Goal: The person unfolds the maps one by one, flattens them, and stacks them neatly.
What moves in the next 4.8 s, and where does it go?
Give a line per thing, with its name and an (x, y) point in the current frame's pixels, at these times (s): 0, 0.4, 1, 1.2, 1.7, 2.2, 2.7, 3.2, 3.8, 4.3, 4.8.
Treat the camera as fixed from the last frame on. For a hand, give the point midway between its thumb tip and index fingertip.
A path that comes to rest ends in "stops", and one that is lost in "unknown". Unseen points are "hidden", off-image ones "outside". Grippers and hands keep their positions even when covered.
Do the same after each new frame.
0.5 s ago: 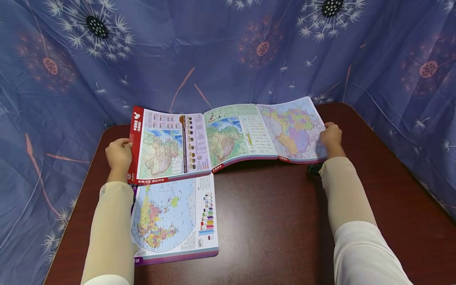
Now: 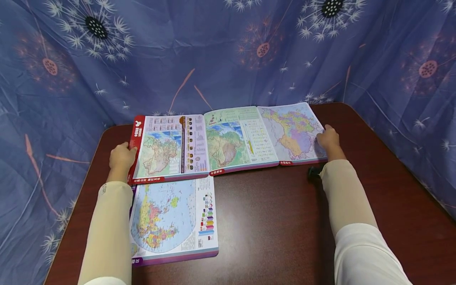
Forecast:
purple-edged folding world map: (167, 213) (167, 213) (167, 213) (167, 213) (167, 213) (167, 213) (167, 213) (162, 218) (166, 224) (168, 237) (171, 226)
left hand: (133, 144) (153, 144) (174, 174) (173, 173) (173, 171) (173, 171) (145, 170) (126, 187) (131, 196) (129, 209) (129, 199)
right hand: (328, 128) (307, 122) (282, 154) stops

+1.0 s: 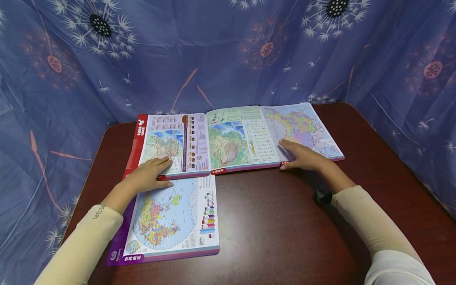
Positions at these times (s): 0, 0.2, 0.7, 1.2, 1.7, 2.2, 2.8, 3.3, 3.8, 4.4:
purple-edged folding world map: (167, 211) (167, 211) (167, 211) (167, 211) (167, 211) (163, 216) (167, 222) (168, 236) (172, 224) (190, 194)
left hand: (175, 173) (175, 171) (175, 170) (175, 169) (147, 169) (128, 185) (133, 194) (130, 207) (131, 197) (144, 171)

